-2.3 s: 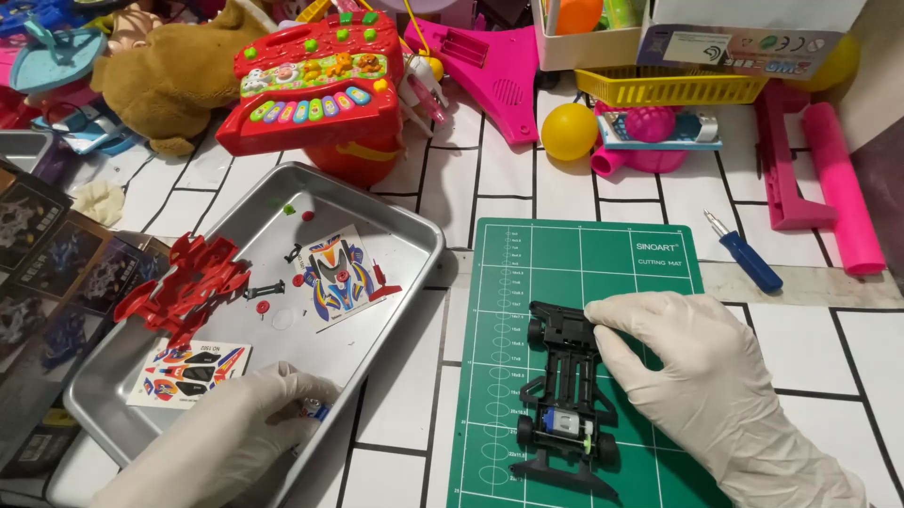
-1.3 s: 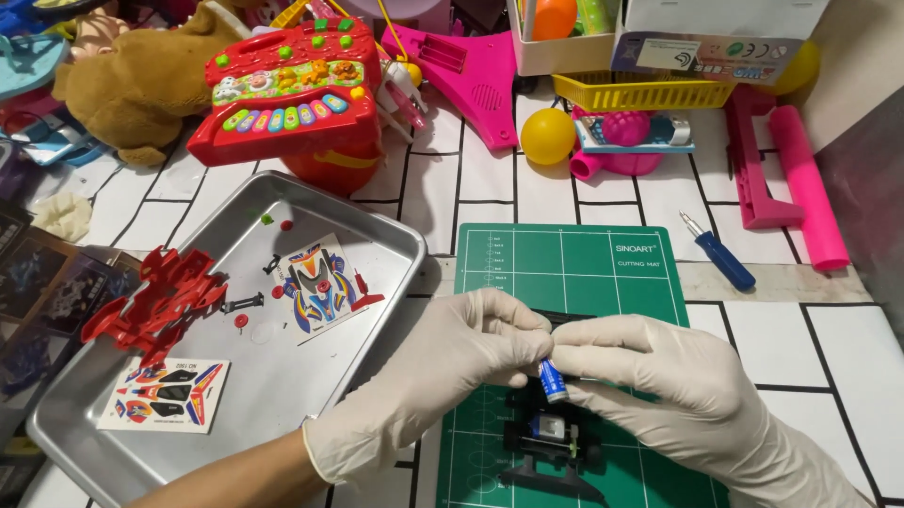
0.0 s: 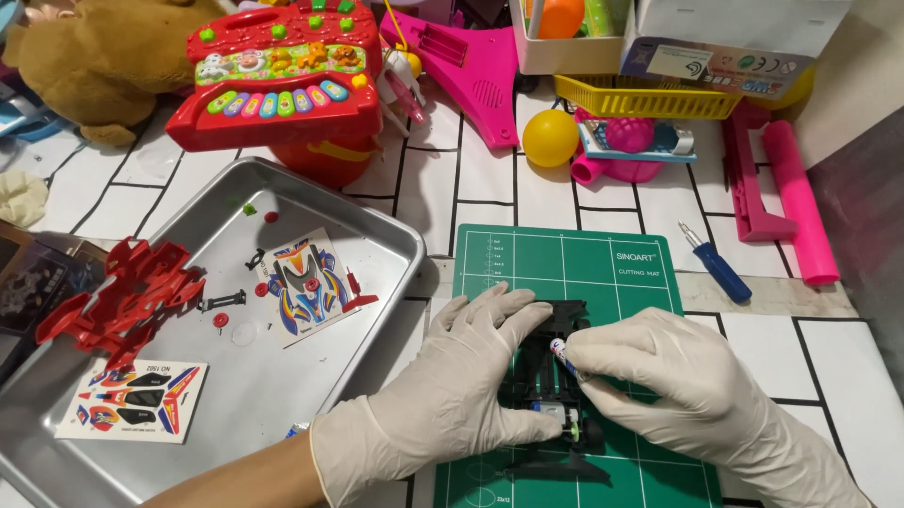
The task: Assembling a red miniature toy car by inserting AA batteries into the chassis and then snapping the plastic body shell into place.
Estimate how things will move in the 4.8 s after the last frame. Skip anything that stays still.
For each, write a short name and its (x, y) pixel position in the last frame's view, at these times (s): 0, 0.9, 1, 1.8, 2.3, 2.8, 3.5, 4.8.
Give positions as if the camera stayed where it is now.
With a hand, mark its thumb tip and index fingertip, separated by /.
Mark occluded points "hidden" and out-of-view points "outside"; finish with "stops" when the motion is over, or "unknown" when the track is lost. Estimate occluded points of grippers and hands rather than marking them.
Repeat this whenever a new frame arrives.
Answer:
blue and white AA battery: (568, 358) (553, 361) (552, 361) (554, 360) (556, 366) (555, 373) (556, 379) (552, 366)
blue and white AA battery: (297, 430) (297, 430) (297, 430) (297, 430) (297, 430) (297, 430) (285, 451) (533, 360)
left hand: (560, 434)/(547, 312) (554, 421)/(540, 318) (553, 422)/(540, 315) (556, 421)/(542, 317) (555, 424)/(541, 318) (553, 428)/(541, 318) (246, 469)/(318, 462) (529, 343)/(524, 352)
right hand: (577, 370)/(569, 353) (579, 392)/(539, 377) (587, 386)/(541, 377) (585, 388)/(553, 373) (587, 392)/(553, 379) (568, 378)/(551, 367) (568, 385)/(552, 370) (553, 386)/(523, 360)

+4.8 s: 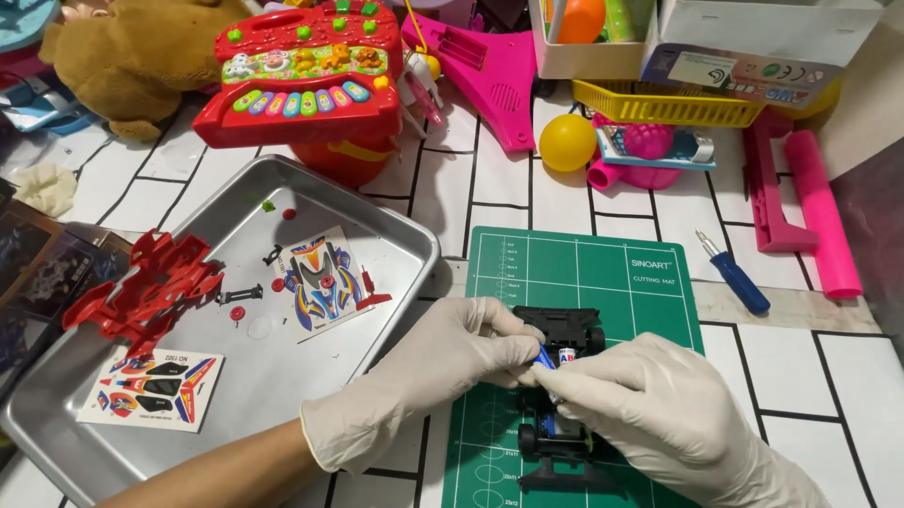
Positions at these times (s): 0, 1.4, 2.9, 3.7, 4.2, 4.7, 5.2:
blue and white AA battery: (566, 367) (566, 367) (566, 367) (566, 367) (566, 367) (566, 367) (577, 385)
blue and white AA battery: (545, 363) (582, 355) (541, 370) (544, 372) (546, 372) (545, 374) (557, 386)
left hand: (541, 346)/(536, 354) (547, 452)/(542, 299) (545, 457)/(529, 305) (545, 455)/(529, 306) (549, 456)/(530, 309) (539, 418)/(537, 287) (542, 425)/(563, 290)
right hand: (564, 389)/(535, 361) (604, 364)/(584, 326) (548, 405)/(540, 363) (559, 401)/(541, 383) (559, 402)/(542, 388) (584, 371)/(552, 349) (577, 365)/(582, 271)

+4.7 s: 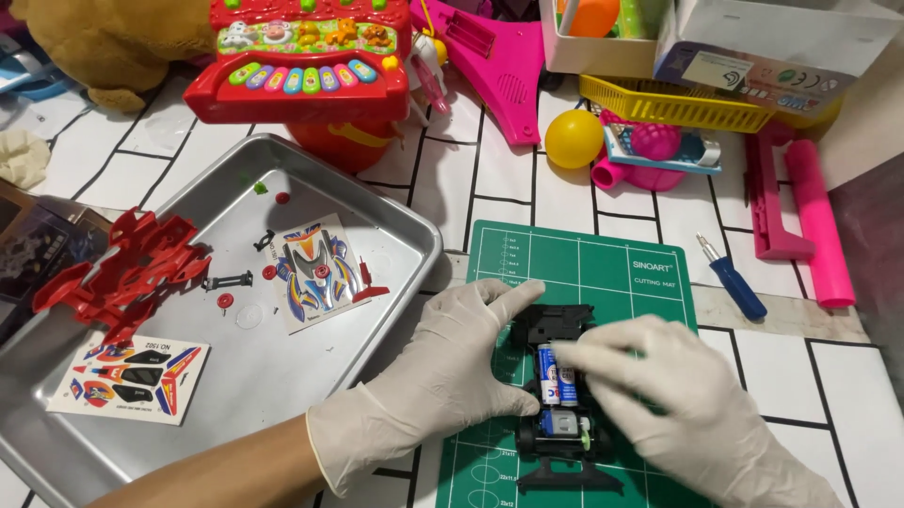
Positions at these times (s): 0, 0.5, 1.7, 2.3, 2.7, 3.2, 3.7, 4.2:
black toy car chassis: (559, 394) (572, 396) (535, 351) (544, 359) (537, 341) (528, 328) (553, 325) (552, 333)
blue and white AA battery: (566, 377) (580, 386) (546, 342) (555, 349) (547, 331) (538, 318) (563, 314) (565, 323)
blue and white AA battery: (548, 374) (562, 386) (526, 340) (533, 350) (527, 330) (517, 319) (542, 316) (543, 324)
left hand: (536, 418)/(539, 285) (542, 425)/(571, 290) (538, 359)/(531, 340) (548, 372)/(545, 347) (543, 353)/(536, 330) (533, 339)/(531, 316) (540, 398)/(559, 302) (530, 394)/(545, 304)
right hand: (588, 372)/(556, 349) (582, 366)/(587, 271) (553, 411)/(536, 376) (540, 410)/(534, 371) (570, 403)/(555, 365) (585, 388)/(567, 330) (586, 376)/(576, 347) (582, 388)/(576, 368)

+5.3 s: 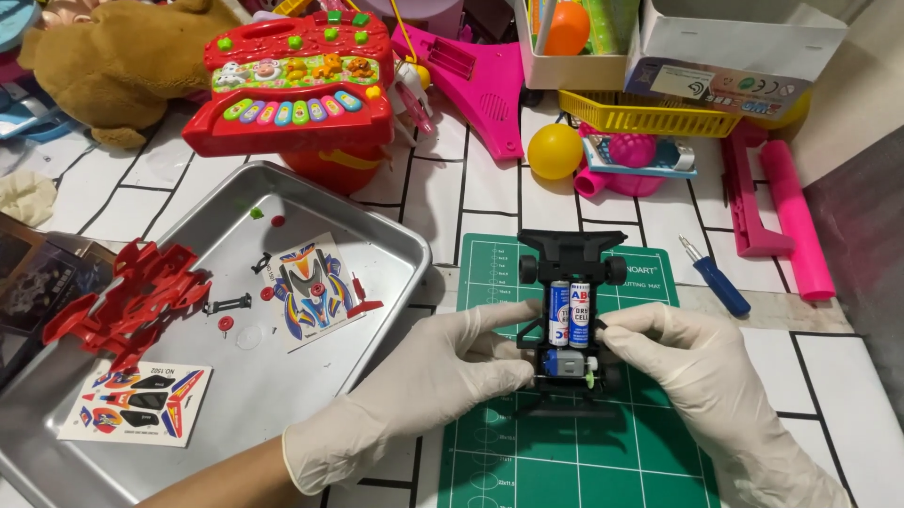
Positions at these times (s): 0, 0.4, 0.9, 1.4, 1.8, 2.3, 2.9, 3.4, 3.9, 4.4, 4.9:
left hand: (529, 373)/(539, 309) (530, 384)/(549, 320) (532, 396)/(551, 336) (528, 393)/(546, 352) (527, 397)/(543, 353) (527, 385)/(547, 347) (527, 389)/(544, 352) (528, 387)/(549, 347) (540, 406)/(549, 342) (538, 374)/(531, 323) (535, 373)/(540, 342)
right hand: (606, 333)/(602, 326) (605, 332)/(596, 328) (603, 335)/(599, 325) (601, 341)/(594, 330) (597, 346)/(592, 334) (607, 378)/(580, 331) (612, 392)/(591, 322) (612, 389)/(596, 321) (598, 344)/(594, 331) (605, 338)/(601, 326) (605, 337)/(601, 330)

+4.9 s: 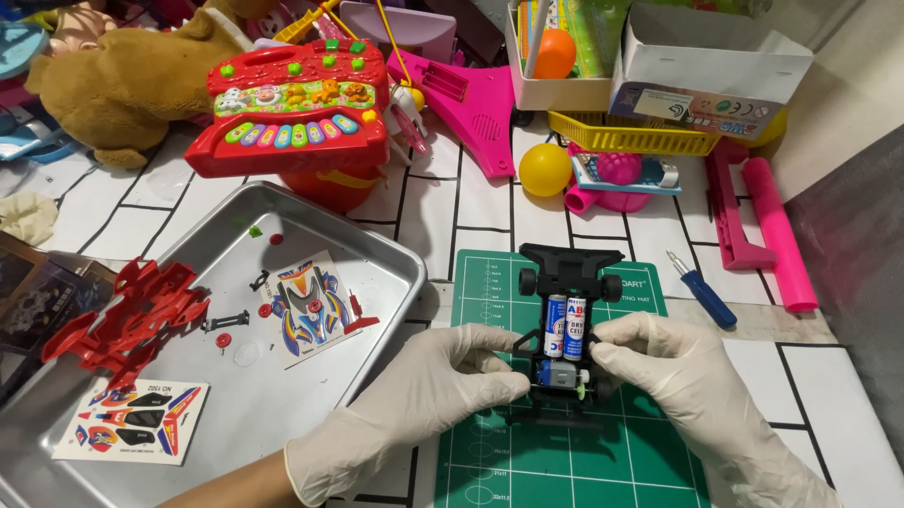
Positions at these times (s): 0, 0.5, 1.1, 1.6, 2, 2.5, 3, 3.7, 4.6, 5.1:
black toy car chassis: (564, 337) (536, 370) (524, 370) (530, 385) (533, 390) (537, 391) (534, 398) (541, 397) (531, 396) (529, 400)
blue and white AA battery: (575, 327) (546, 360) (535, 360) (541, 379) (544, 382) (548, 382) (545, 389) (550, 390) (541, 388) (539, 390)
blue and white AA battery: (555, 326) (526, 360) (515, 359) (521, 376) (524, 380) (527, 380) (525, 386) (532, 385) (523, 387) (520, 389)
left hand: (525, 384)/(531, 354) (522, 366)/(522, 318) (532, 414)/(527, 364) (534, 428)/(531, 388) (541, 432)/(527, 407) (542, 433)/(536, 400) (539, 416)/(532, 404) (535, 397)/(537, 369) (514, 358)/(509, 335) (515, 364)/(511, 333)
right hand: (594, 349)/(590, 342) (568, 377)/(560, 370) (559, 381)/(552, 378) (596, 339)/(574, 327) (586, 356)/(571, 331) (561, 379)/(541, 349) (555, 387)/(529, 361) (558, 392)/(542, 368) (579, 359)/(570, 340) (573, 363)/(568, 343)

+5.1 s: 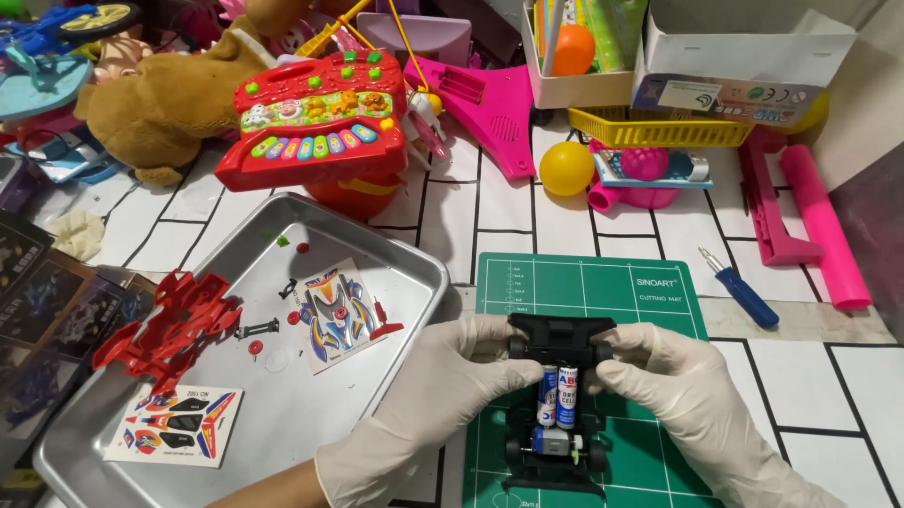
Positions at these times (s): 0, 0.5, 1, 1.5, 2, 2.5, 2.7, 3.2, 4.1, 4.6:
black toy car chassis: (557, 406) (557, 407) (549, 408) (554, 420) (559, 439) (565, 433) (563, 433) (565, 438) (552, 432) (546, 444)
blue and white AA battery: (566, 397) (567, 396) (559, 392) (565, 403) (565, 419) (627, 382) (624, 397) (607, 394) (576, 388) (553, 412)
blue and white AA battery: (547, 395) (548, 395) (542, 393) (547, 406) (552, 423) (552, 419) (550, 418) (552, 422) hidden hidden
left hand: (540, 370)/(536, 338) (538, 384)/(542, 352) (538, 380)/(530, 334) (540, 395)/(528, 344) (545, 416)/(519, 352) (558, 453)/(555, 373) (553, 449)/(550, 371) (556, 434)/(549, 378) (578, 445)/(585, 350) (556, 434)/(568, 346)
right hand: (602, 368)/(596, 347) (598, 369)/(589, 340) (556, 419)/(555, 349) (560, 413)/(551, 362) (565, 409)/(543, 375) (616, 351)/(606, 325) (601, 363)/(584, 347) (591, 382)/(563, 377) (591, 390)/(575, 374) (564, 389)/(548, 385)

